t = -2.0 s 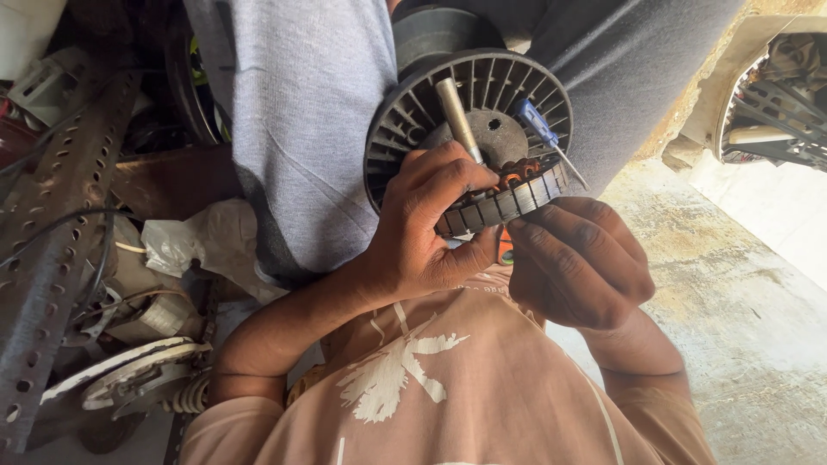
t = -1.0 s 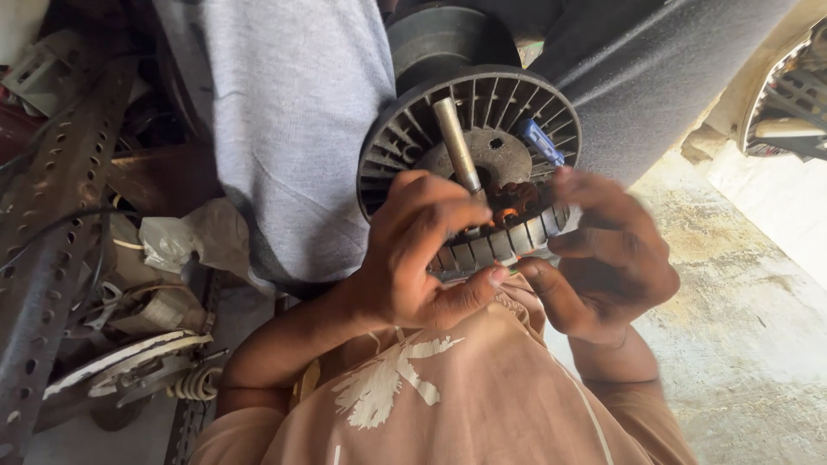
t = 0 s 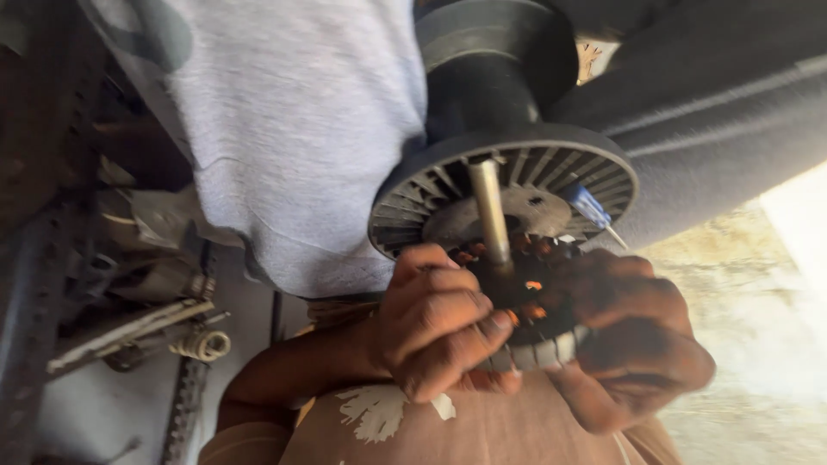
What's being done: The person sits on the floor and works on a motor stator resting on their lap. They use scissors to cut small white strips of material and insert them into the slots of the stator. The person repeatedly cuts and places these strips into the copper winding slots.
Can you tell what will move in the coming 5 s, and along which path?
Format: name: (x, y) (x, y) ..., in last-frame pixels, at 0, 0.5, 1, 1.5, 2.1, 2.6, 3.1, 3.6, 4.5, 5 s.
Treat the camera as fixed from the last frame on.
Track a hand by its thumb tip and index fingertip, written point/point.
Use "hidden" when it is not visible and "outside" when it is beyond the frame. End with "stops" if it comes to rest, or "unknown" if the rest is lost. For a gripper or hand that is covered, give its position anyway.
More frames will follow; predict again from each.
motor stator with copper windings and shaft: (519, 307) (504, 287) (510, 313) (524, 367) (525, 396) (527, 422) (543, 447) stops
orange-handled scissors: (510, 292) (510, 292) (510, 292) (510, 292) (510, 292) (510, 292) (526, 294) (554, 284) (517, 276) (529, 270)
long white insulation strip: hidden hidden hidden hidden (514, 308) (526, 302) (529, 322) (511, 317) (526, 380) (508, 359)
left hand: (528, 374)/(500, 320) (513, 352)/(494, 308) (512, 361)/(511, 312) (495, 397)/(475, 420) (511, 322)/(518, 312) (499, 319)/(510, 310) (509, 332)/(513, 325) (489, 326)/(485, 326) (505, 386)/(523, 373) (484, 365)/(494, 355)
right hand: (555, 361)/(592, 356) (526, 351)/(574, 344) (498, 373)/(532, 368) (595, 310)/(599, 314) (547, 366)/(563, 414) (551, 376)/(565, 412) (545, 358)/(541, 362) (568, 348)/(579, 342) (512, 348)/(510, 326) (516, 340)/(517, 322)

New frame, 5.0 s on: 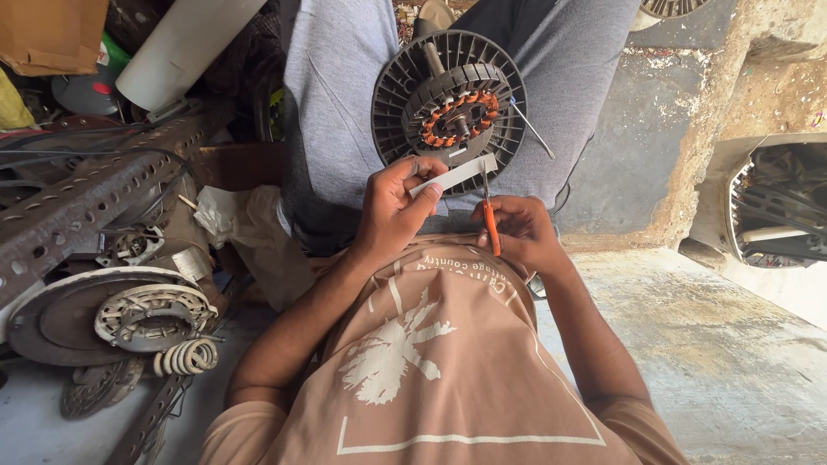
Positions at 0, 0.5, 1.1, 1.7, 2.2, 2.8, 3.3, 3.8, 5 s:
orange-handled scissors: (488, 211) (478, 214) (475, 221) (472, 219) (479, 212) (471, 217) (476, 218) (474, 213) (487, 243)
long white insulation strip: (455, 176) (452, 175) (446, 184) (442, 181) (429, 174) (447, 183) (442, 178) (440, 166) (447, 197)
left hand: (439, 188)/(445, 175) (460, 172)/(454, 163) (456, 186)/(459, 188) (452, 187)/(454, 190) (432, 178)/(433, 171) (447, 186)/(451, 188) (443, 179)/(445, 182) (433, 167)/(442, 170) (459, 191)/(457, 185)
right hand: (481, 240)/(477, 220) (471, 245)/(468, 224) (472, 253)/(468, 234) (464, 248)/(468, 238) (489, 240)/(493, 211) (468, 248)/(464, 221) (471, 248)/(467, 225) (469, 244)/(463, 221) (495, 265)/(475, 248)

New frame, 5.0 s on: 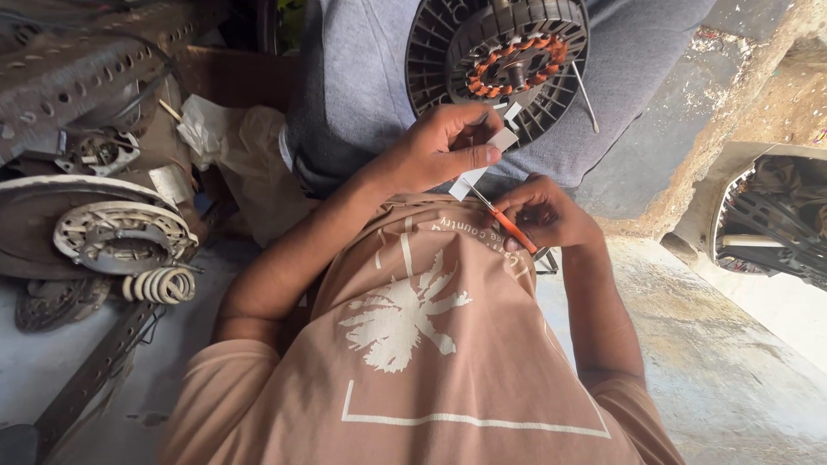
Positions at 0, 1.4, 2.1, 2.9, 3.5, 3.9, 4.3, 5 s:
orange-handled scissors: (499, 216) (507, 186) (502, 180) (494, 193) (494, 191) (493, 185) (516, 146) (484, 182)
long white insulation strip: (482, 163) (519, 108) (516, 108) (518, 139) (523, 132) (512, 120) stops
left hand: (499, 158)/(497, 151) (480, 130)/(475, 107) (479, 127)/(479, 111) (481, 135)/(481, 147) (485, 141)/(487, 155) (480, 139)/(484, 153) (486, 142)/(480, 167) (488, 126)/(492, 134)
right hand: (512, 243)/(493, 222) (499, 213)/(496, 199) (496, 206)/(491, 197) (488, 222)/(487, 205) (482, 218)/(483, 202) (481, 214)/(483, 201) (494, 160)/(514, 136) (474, 217)/(475, 192)

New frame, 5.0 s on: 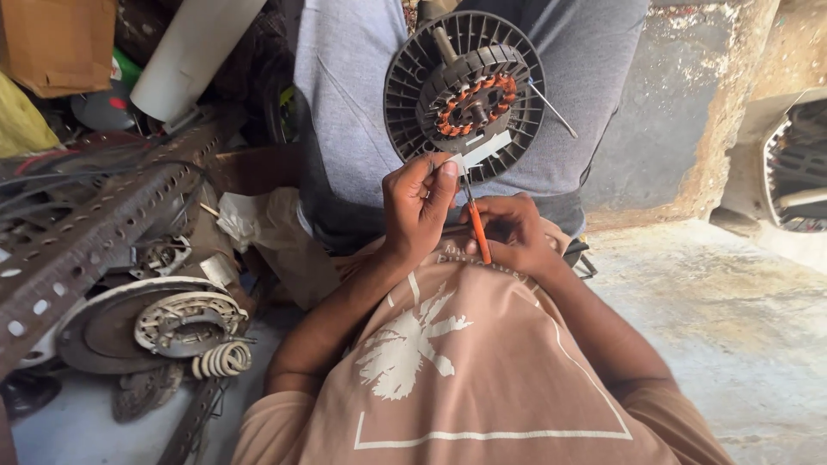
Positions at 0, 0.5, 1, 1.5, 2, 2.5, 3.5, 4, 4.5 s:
orange-handled scissors: (473, 211) (477, 211) (479, 213) (477, 212) (527, 171) (510, 160) stops
small white insulation piece: (456, 164) (456, 169) (459, 173) (458, 177) (459, 192) (481, 211) (509, 234) (499, 210) (479, 199)
left hand: (451, 166)/(459, 170) (454, 173)/(460, 174) (456, 176)/(462, 179) (457, 180)/(462, 179) (457, 188)/(452, 190) (480, 206)/(474, 208) (510, 240)/(503, 230) (498, 208)/(496, 213) (468, 191)/(468, 207)
right hand: (469, 243)/(466, 221) (473, 248)/(467, 222) (475, 249)/(468, 225) (468, 245)/(470, 227) (522, 195)/(536, 176) (510, 202)/(510, 196) (514, 232)/(509, 224) (497, 222)/(502, 210) (485, 202)/(489, 187)

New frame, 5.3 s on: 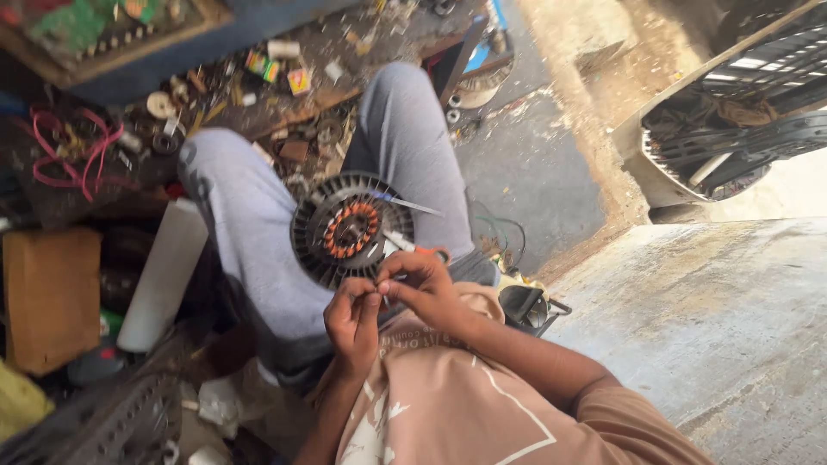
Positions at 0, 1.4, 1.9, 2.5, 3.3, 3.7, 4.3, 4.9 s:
motor stator with copper windings and shaft: (349, 225) (349, 225) (349, 225) (343, 215) (342, 217) (338, 216) stops
small white insulation piece: (380, 289) (396, 269) (377, 252) (355, 207) (342, 216) (339, 219) hidden hidden
left hand: (377, 289)/(378, 293) (388, 269)/(387, 269) (373, 257)/(359, 247) (338, 220)/(321, 209) (334, 228)/(324, 206) (333, 226)/(322, 204) (330, 225)/(320, 206) (328, 225)/(322, 211)
right hand: (383, 286)/(383, 282) (403, 274)/(402, 262) (381, 249)/(382, 242) (359, 202)/(359, 199) (352, 212)/(345, 206) (347, 213)/(342, 209) (342, 218)/(332, 213) (337, 214)/(349, 198)

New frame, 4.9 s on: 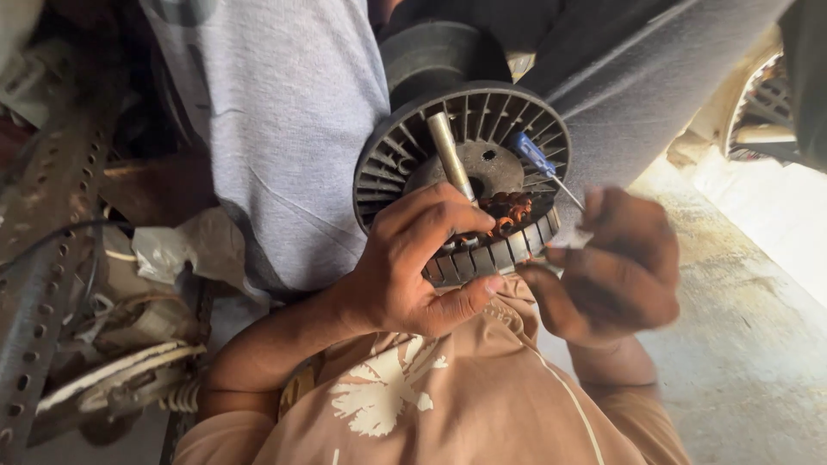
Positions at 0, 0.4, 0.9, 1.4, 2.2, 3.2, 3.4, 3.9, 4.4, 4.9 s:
motor stator with copper windings and shaft: (491, 240) (486, 217) (484, 208) (484, 210) (503, 254) stops
orange-handled scissors: hidden hidden hidden hidden (540, 255) (519, 273) (519, 267) (499, 278) (492, 273) (491, 271)
long white insulation strip: (508, 252) (508, 252) (508, 252) (508, 252) (508, 252) (501, 257) (485, 253) (499, 275) (500, 269) (500, 266)
left hand: (489, 276)/(479, 227) (495, 262)/(472, 209) (488, 241)/(477, 204) (495, 254)/(491, 207) (490, 341)/(475, 355) (482, 279)/(493, 269) (477, 276)/(483, 265) (477, 297)/(471, 261) stops
right hand: (515, 267)/(551, 250) (519, 256)/(546, 239) (510, 248)/(564, 228) (491, 276)/(521, 261) (534, 286)/(553, 269) (533, 298)/(527, 272) (522, 304)/(519, 283) (501, 320)/(487, 291) (495, 313)/(482, 285) (493, 310)/(482, 284)

